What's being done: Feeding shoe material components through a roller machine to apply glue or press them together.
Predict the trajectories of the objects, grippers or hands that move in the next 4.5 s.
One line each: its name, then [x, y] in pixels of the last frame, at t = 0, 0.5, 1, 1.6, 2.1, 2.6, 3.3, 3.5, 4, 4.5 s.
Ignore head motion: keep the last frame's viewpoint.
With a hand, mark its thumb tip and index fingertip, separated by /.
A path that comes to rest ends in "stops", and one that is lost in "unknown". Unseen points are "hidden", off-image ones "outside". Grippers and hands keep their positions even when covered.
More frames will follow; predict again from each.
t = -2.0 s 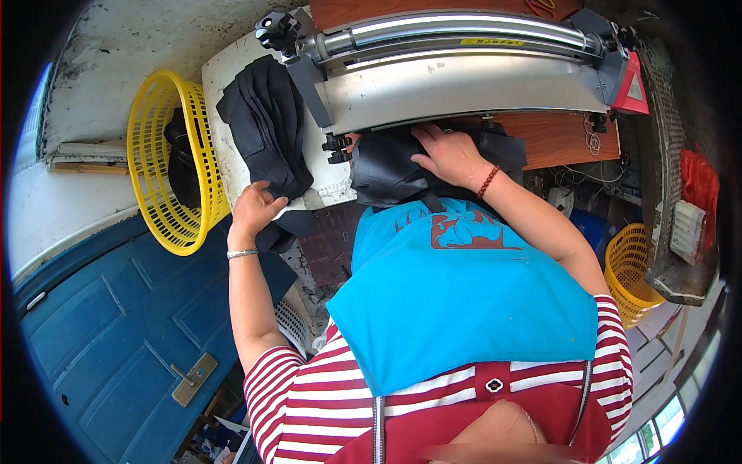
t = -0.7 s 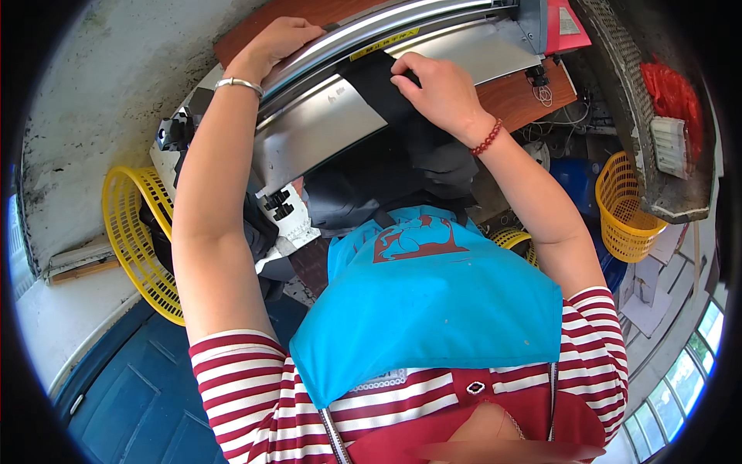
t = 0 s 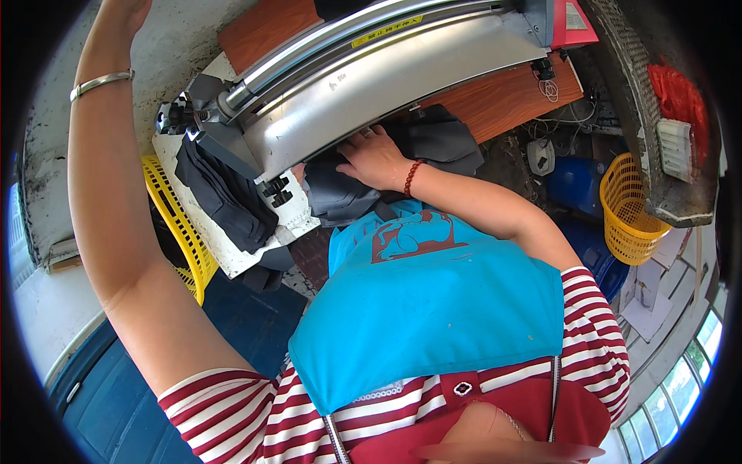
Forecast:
black shoe material piece: [339, 7] [240, 26] [269, 13] [303, 20] hidden hidden hidden hidden hidden hidden
black shoe material piece: hidden hidden [337, 176] [375, 111] [362, 78] [291, 5] hidden hidden hidden hidden
black shoe material piece: hidden hidden hidden hidden hidden [331, 186] [387, 88] [385, 67] [283, 18] hidden
bunch of black shoe material pieces: hidden hidden hidden hidden hidden hidden [306, 21] [287, 18] [257, 8] [236, 6]
right hand: [341, 170]/[343, 149] [350, 174]/[349, 157] [356, 187]/[361, 179] [365, 82]/[367, 77] [352, 182]/[351, 167] [352, 180]/[352, 170] [398, 73]/[403, 67] [395, 121]/[401, 114] [346, 164]/[350, 148] [356, 165]/[356, 156]

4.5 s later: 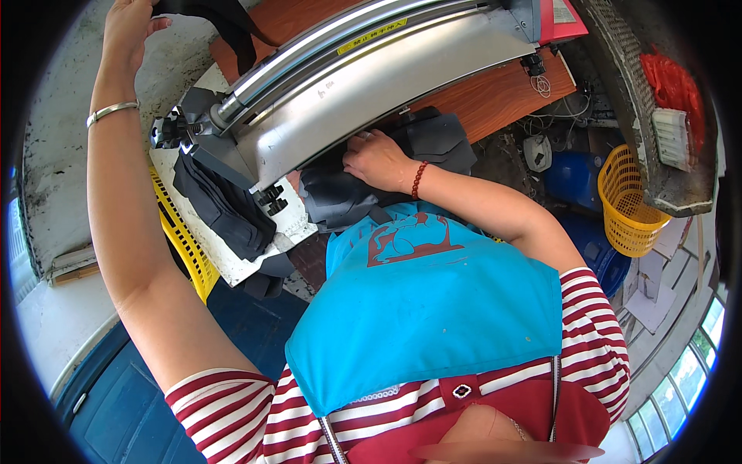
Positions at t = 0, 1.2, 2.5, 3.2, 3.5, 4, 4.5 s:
black shoe material piece: hidden [356, 120] [342, 61] hidden hidden hidden hidden
bunch of black shoe material pieces: [223, 19] [285, 26] [270, 23] [207, 24] [238, 12] [239, 15] [234, 17]
left hand: outside [268, 30]/[275, 28] outside outside outside [178, 1]/outside [190, 8]/outside
right hand: [350, 170]/[350, 162] [384, 121]/[383, 116] [344, 182]/[338, 164] [348, 180]/[349, 172] stops

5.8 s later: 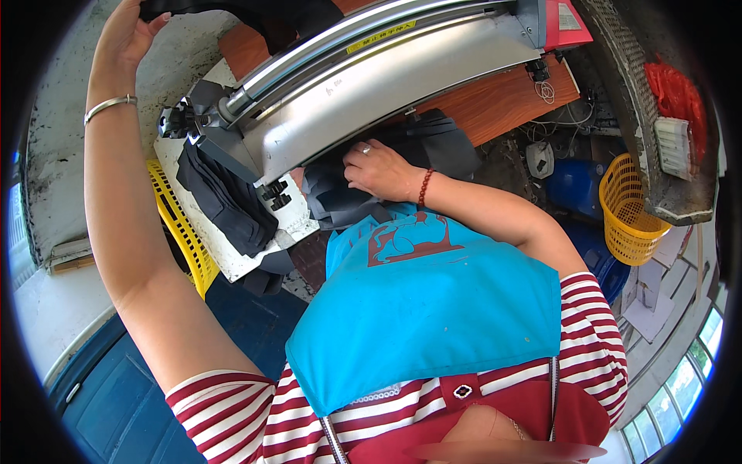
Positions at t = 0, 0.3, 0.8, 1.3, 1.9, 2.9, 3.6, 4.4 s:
black shoe material piece: hidden [358, 139] [374, 97] [356, 61] hidden hidden hidden hidden
black shoe material piece: hidden hidden hidden hidden [368, 126] [311, 21] hidden hidden
black shoe material piece: hidden hidden hidden hidden hidden hidden [369, 109] [302, 24]
bunch of black shoe material pieces: [238, 9] [205, 11] [289, 29] [272, 15] [216, 25] [260, 13] [301, 22] [252, 13]
left hand: outside outside [295, 39]/[292, 46] outside outside outside [298, 35]/[296, 41] outside
right hand: [354, 186]/[355, 176] [371, 131]/[369, 112] [380, 78]/[385, 70] [367, 188]/[363, 175] [382, 116]/[377, 106] [352, 179]/[355, 167] [369, 82]/[368, 74] [348, 177]/[348, 161]

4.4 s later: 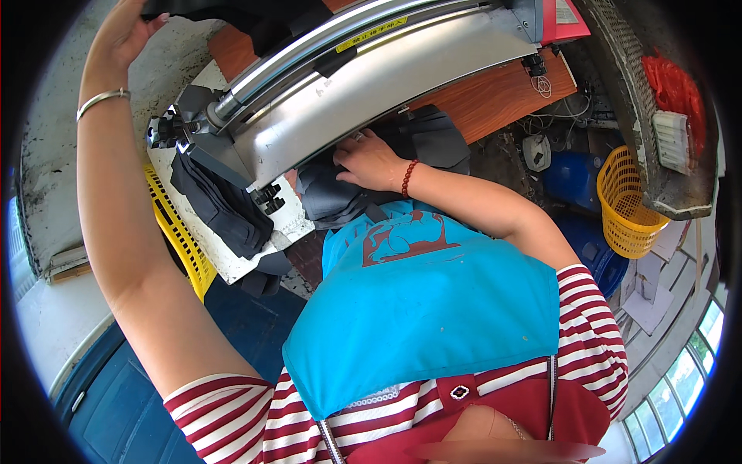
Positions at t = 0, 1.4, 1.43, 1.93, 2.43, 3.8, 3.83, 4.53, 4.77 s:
bunch of black shoe material pieces: [238, 14] [255, 9] [251, 6] [131, 53] [217, 190] [184, 173] stops
black shoe material piece: hidden hidden hidden hidden hidden hidden hidden [326, 192] [369, 119]
left hand: outside outside/[188, 1] outside unknown
right hand: [342, 177]/[342, 161] [380, 162]/[383, 156] [380, 163]/[383, 157] [386, 177]/[387, 173] [389, 178]/[390, 174] [338, 181]/[336, 168] [338, 182]/[337, 170] [345, 186]/[347, 182] [393, 112]/[395, 102]

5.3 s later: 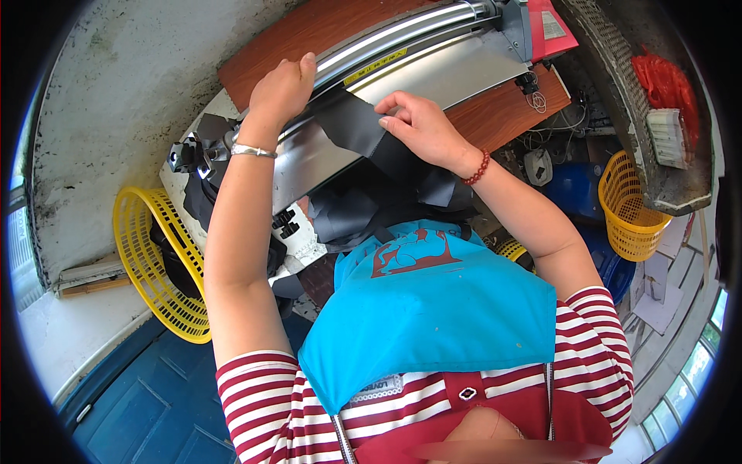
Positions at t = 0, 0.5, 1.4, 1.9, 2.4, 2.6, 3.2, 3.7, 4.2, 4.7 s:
black shoe material piece: [377, 142] [376, 123] [281, 29] [279, 45] [276, 61] hidden hidden hidden hidden hidden
black shoe material piece: hidden hidden [341, 211] [379, 149] [379, 102] [358, 84] hidden hidden hidden hidden
black shoe material piece: hidden hidden hidden hidden hidden hidden [347, 196] [370, 143] [366, 105] [278, 61]
bunch of black shoe material pieces: hidden hidden hidden hidden hidden hidden [235, 51] [286, 55] [261, 48] [217, 47]
left hand: [311, 55]/[298, 76] [303, 61]/[302, 72] [123, 8]/outside [301, 67]/[296, 84] [239, 17]/[238, 15] outside [168, 28]/[181, 9] [296, 67]/[293, 83] [231, 25]/[235, 22] [158, 11]/[161, 1]
right hand: [383, 121]/[380, 113] [384, 112]/[385, 105] [362, 214]/[361, 201] [360, 108]/[365, 103] [375, 192]/[379, 184] [348, 205]/[345, 188] [369, 184]/[366, 171] [359, 109]/[361, 102] [372, 201]/[378, 192] [349, 207]/[348, 199]

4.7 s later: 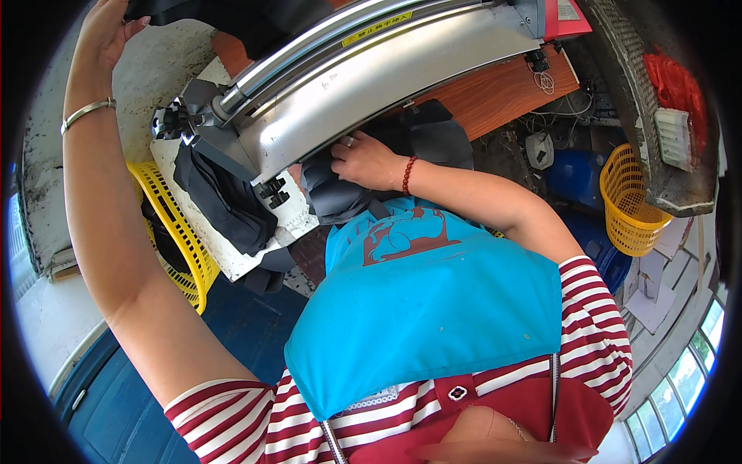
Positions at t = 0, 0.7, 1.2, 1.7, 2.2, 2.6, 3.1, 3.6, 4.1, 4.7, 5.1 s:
black shoe material piece: hidden [365, 108] [361, 73] hidden hidden hidden hidden hidden hidden hidden hidden
black shoe material piece: hidden hidden hidden [331, 184] [368, 105] [364, 82] [279, 24] hidden hidden hidden hidden
black shoe material piece: hidden hidden hidden hidden hidden hidden hidden hidden hidden [359, 104] [361, 79]
bunch of black shoe material pieces: [209, 10] [284, 24] [257, 12] [275, 15] [290, 19] [269, 17] [220, 8] [214, 18] [248, 5] [283, 24] [273, 28]
left hand: outside [295, 31]/[286, 49] outside unknown
right hand: [343, 177]/[342, 169] [361, 78]/[363, 73] [355, 180]/[354, 167] [354, 177]/[353, 164] [360, 72]/[363, 63] [371, 159]/[377, 147] [346, 165]/[347, 152] [345, 169]/[347, 158] [343, 169]/[343, 161] [358, 77]/[358, 64] [377, 128]/[377, 119]

